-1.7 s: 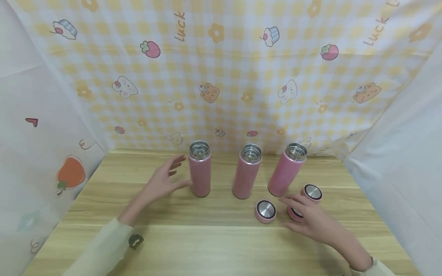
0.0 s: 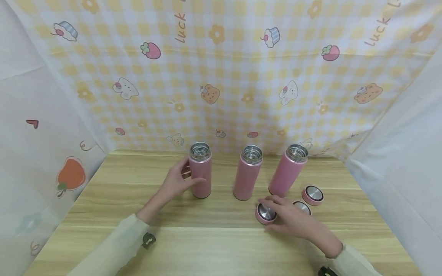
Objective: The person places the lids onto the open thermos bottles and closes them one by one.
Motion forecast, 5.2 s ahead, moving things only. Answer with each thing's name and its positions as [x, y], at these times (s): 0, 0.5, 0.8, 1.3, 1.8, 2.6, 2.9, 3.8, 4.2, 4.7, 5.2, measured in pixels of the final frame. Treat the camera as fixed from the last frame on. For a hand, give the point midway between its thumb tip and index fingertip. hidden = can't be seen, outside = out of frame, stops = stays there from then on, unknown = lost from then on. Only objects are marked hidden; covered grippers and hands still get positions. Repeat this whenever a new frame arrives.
pink thermos lid with silver top: [266, 213] [266, 214] [266, 214] [266, 214] [266, 210] [263, 201] [257, 198] [244, 188] [236, 180] [229, 172] [225, 164]
right hand: [261, 216] [260, 214] [261, 215] [260, 215] [261, 212] [256, 202] [250, 200] [237, 190] [229, 183] [223, 174] [218, 165]

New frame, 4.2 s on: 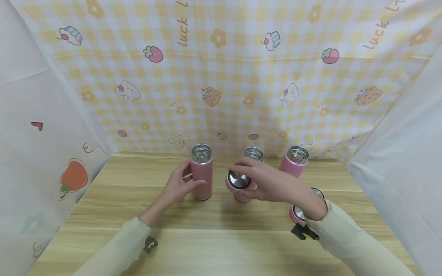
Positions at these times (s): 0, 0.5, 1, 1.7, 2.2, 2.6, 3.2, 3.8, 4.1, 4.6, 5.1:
pink thermos lid with silver top: [238, 181] [231, 173] [226, 165] [222, 157] [215, 151] [208, 147] [202, 147] stops
right hand: [231, 184] [224, 176] [220, 166] [214, 158] [207, 151] [200, 148] [195, 147] [193, 149] [193, 151] stops

